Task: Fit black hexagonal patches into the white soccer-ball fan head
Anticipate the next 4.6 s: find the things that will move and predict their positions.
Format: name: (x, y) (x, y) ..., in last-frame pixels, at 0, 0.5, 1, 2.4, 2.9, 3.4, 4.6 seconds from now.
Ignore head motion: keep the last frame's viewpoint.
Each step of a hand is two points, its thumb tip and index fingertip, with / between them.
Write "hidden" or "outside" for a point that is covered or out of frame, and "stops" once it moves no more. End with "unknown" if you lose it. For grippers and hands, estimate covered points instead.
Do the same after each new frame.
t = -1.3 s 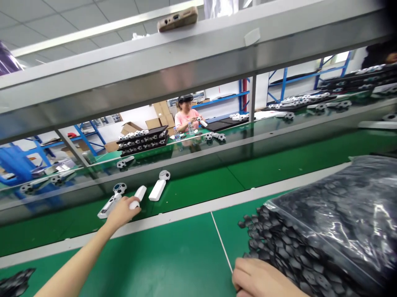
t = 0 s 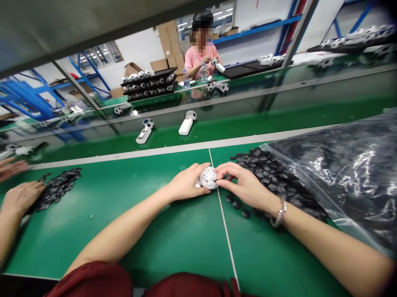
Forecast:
white soccer-ball handheld fan: (203, 178) (195, 174) (196, 173) (196, 171) (195, 169) stops
black hexagonal patch: (216, 178) (210, 185) (210, 186) (202, 186) (200, 182) stops
black hexagonal patch: hidden hidden hidden (223, 177) (222, 173) (210, 183) hidden
left hand: (211, 192)/(212, 164) (215, 190)/(213, 166) (214, 190)/(213, 167) (196, 180)/(212, 165) (203, 188)/(213, 164) (217, 192)/(212, 165) (216, 193)/(212, 165)
right hand: (218, 180)/(219, 181) (212, 187)/(213, 172) (213, 187)/(210, 171) (228, 172)/(227, 172) (224, 176)/(220, 175) (214, 182)/(214, 182) (216, 185)/(210, 189)

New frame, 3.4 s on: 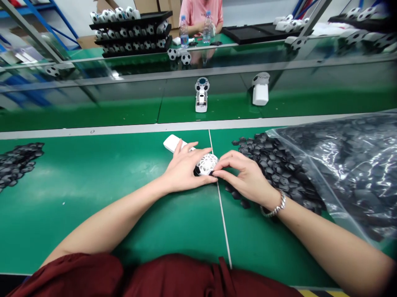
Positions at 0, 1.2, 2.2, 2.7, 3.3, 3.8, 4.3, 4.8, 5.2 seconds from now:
white soccer-ball handheld fan: (198, 160) (198, 160) (199, 162) (201, 159) (204, 158) (205, 158) (206, 157) (213, 161) (213, 161)
black hexagonal patch: (212, 173) hidden (209, 176) (204, 177) (199, 177) (200, 176) (197, 175) hidden hidden
black hexagonal patch: hidden hidden hidden hidden (214, 175) (212, 175) (211, 176) (201, 177) (199, 175)
black hexagonal patch: hidden hidden hidden hidden hidden hidden (232, 182) (228, 172) (218, 170)
left hand: (218, 183)/(213, 151) (217, 184)/(213, 151) (216, 185)/(213, 155) (214, 184)/(216, 158) (218, 185)/(221, 163) (213, 180)/(220, 165) (212, 184)/(213, 158) (207, 184)/(216, 161) (208, 183)/(215, 162)
right hand: (216, 172)/(215, 172) (219, 177)/(212, 181) (232, 152)/(232, 151) (231, 164)/(230, 165) (216, 176)/(218, 176) (216, 174)/(221, 174) (232, 185)/(233, 184) (227, 174)/(227, 176) (223, 172)/(218, 171)

